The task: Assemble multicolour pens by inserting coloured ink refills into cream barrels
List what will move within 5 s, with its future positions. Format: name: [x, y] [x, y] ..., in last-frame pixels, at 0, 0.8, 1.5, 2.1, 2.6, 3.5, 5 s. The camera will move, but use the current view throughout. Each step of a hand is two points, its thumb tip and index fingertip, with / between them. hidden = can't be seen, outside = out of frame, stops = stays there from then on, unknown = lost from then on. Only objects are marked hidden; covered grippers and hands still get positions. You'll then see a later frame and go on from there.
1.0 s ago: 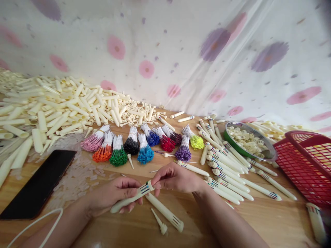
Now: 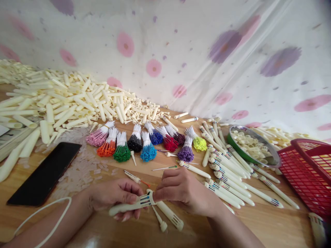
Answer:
cream slotted pen barrel: [133, 204] [137, 176] [139, 192] [140, 194] [139, 190] [134, 164] [137, 165]
teal tweezers: hidden [168, 168] [174, 185] [173, 188] [171, 184] [169, 168] [180, 179]
left hand: [139, 199]/[143, 206] [139, 178]/[140, 181] [140, 191]/[151, 191] [143, 193]/[150, 200] [141, 194]/[152, 187] [135, 168]/[137, 161] [139, 167]/[141, 165]
right hand: [159, 198]/[149, 204] [173, 171]/[173, 172] [168, 195]/[161, 191] [167, 197]/[161, 196] [166, 191]/[163, 194] [172, 171]/[174, 171] [177, 144]/[176, 148]

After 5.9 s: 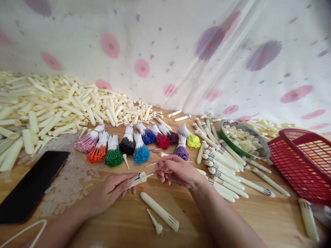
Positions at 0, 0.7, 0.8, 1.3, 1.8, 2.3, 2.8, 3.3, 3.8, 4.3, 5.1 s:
cream slotted pen barrel: [134, 181] [134, 184] [134, 184] [134, 184] [135, 186] [136, 189] [135, 179] [133, 173] stops
red ink refill: [152, 175] [143, 179] [143, 179] hidden hidden hidden hidden hidden hidden hidden hidden
left hand: [133, 180]/[142, 178] [131, 184]/[139, 190] [132, 184]/[140, 189] [132, 184]/[142, 185] [134, 186]/[144, 185] [136, 189]/[147, 184] [133, 179]/[141, 173] [131, 172]/[138, 170] stops
right hand: [161, 170]/[162, 175] [149, 180]/[146, 182] [148, 181]/[144, 183] [144, 181]/[138, 189] [145, 184]/[143, 191] [142, 190]/[144, 195] [146, 185]/[142, 184] [172, 138]/[175, 137] [174, 130]/[175, 131] [168, 134]/[169, 131] [187, 146]/[190, 156]

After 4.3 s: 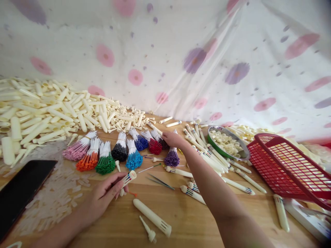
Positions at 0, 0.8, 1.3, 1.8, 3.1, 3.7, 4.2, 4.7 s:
cream slotted pen barrel: [126, 179] [126, 180] [128, 186] [128, 189] [126, 187] [125, 192] [123, 192] [122, 187]
teal tweezers: [161, 182] [161, 182] [161, 182] hidden hidden hidden [154, 177] [150, 191]
dark maroon ink refill: hidden [168, 148] [151, 180] [147, 182] hidden hidden hidden hidden
left hand: [123, 180]/[130, 178] [123, 181]/[131, 178] [128, 192]/[136, 184] [127, 195]/[136, 184] [128, 192]/[136, 182] [124, 198]/[132, 190] [123, 192]/[130, 189] [118, 184]/[125, 183]
right hand: [161, 140]/[161, 137] [177, 151]/[181, 160] [163, 174]/[170, 180] [150, 179]/[158, 185] [141, 180]/[137, 184] [147, 181]/[141, 186] [158, 179]/[158, 179] [147, 193]/[149, 196]

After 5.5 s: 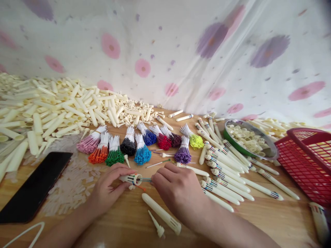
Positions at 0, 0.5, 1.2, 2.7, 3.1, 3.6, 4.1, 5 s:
cream slotted pen barrel: [130, 179] [135, 184] [132, 184] [130, 176] [135, 181] [139, 187] [140, 189] [134, 184]
teal tweezers: [147, 180] [149, 183] [159, 182] [171, 173] [171, 173] [171, 173] [171, 173] hidden
purple ink refill: hidden hidden hidden [181, 149] [162, 178] [159, 183] [158, 186] [145, 182]
left hand: [129, 178]/[135, 173] [132, 188]/[143, 173] [132, 187]/[138, 178] [132, 181]/[135, 170] [132, 184]/[139, 179] [133, 188]/[142, 183] [135, 189]/[143, 183] [133, 188]/[139, 180]
right hand: [157, 177]/[160, 191] [158, 179]/[163, 189] [162, 176]/[165, 182] [183, 157]/[187, 167] [174, 178]/[191, 193] [170, 179]/[186, 183] [164, 183]/[179, 187] [142, 189]/[149, 188]

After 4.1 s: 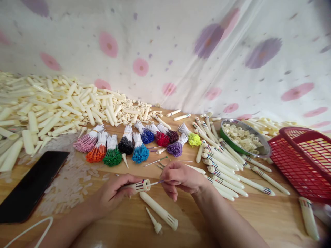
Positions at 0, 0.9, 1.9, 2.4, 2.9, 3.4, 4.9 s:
cream slotted pen barrel: [138, 187] [132, 182] [128, 177] [132, 180] [134, 182] [134, 182] [135, 192]
teal tweezers: [161, 165] hidden [161, 167] [157, 179] [154, 178] [153, 179] [150, 194]
purple ink refill: [155, 183] [143, 180] hidden hidden hidden hidden hidden
left hand: [133, 187]/[141, 181] [131, 186]/[137, 178] [126, 179]/[127, 175] [125, 181]/[134, 173] [127, 183]/[136, 175] [127, 183]/[136, 176] [134, 196]/[139, 188]
right hand: [161, 181]/[176, 184] [140, 186]/[147, 186] [166, 168]/[165, 168] [162, 179]/[162, 177] [157, 179]/[159, 180] [158, 179]/[160, 182] [158, 198]/[161, 201]

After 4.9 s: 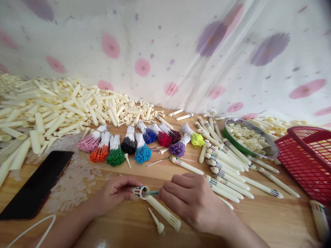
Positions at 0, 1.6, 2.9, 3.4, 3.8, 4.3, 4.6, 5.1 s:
cream slotted pen barrel: [138, 192] [54, 171] [137, 174] [137, 178] [138, 178] [138, 177] [138, 178] [136, 177]
teal tweezers: [153, 194] [174, 179] [174, 179] [174, 179] [174, 179] [174, 179] [174, 179] [170, 173]
yellow ink refill: hidden hidden [161, 172] [161, 170] [159, 174] [157, 175] [156, 174] [147, 176]
left hand: [137, 195]/[141, 188] [57, 176]/[55, 180] [135, 177]/[143, 173] [136, 181]/[144, 170] [137, 181]/[146, 171] [138, 181]/[145, 171] [138, 181]/[145, 171] [137, 181]/[141, 172]
right hand: [161, 198]/[164, 201] [195, 135]/[197, 140] [185, 166]/[180, 168] [183, 165]/[179, 169] [175, 169]/[174, 176] [174, 171]/[173, 179] [169, 170]/[171, 178] [156, 179]/[154, 173]

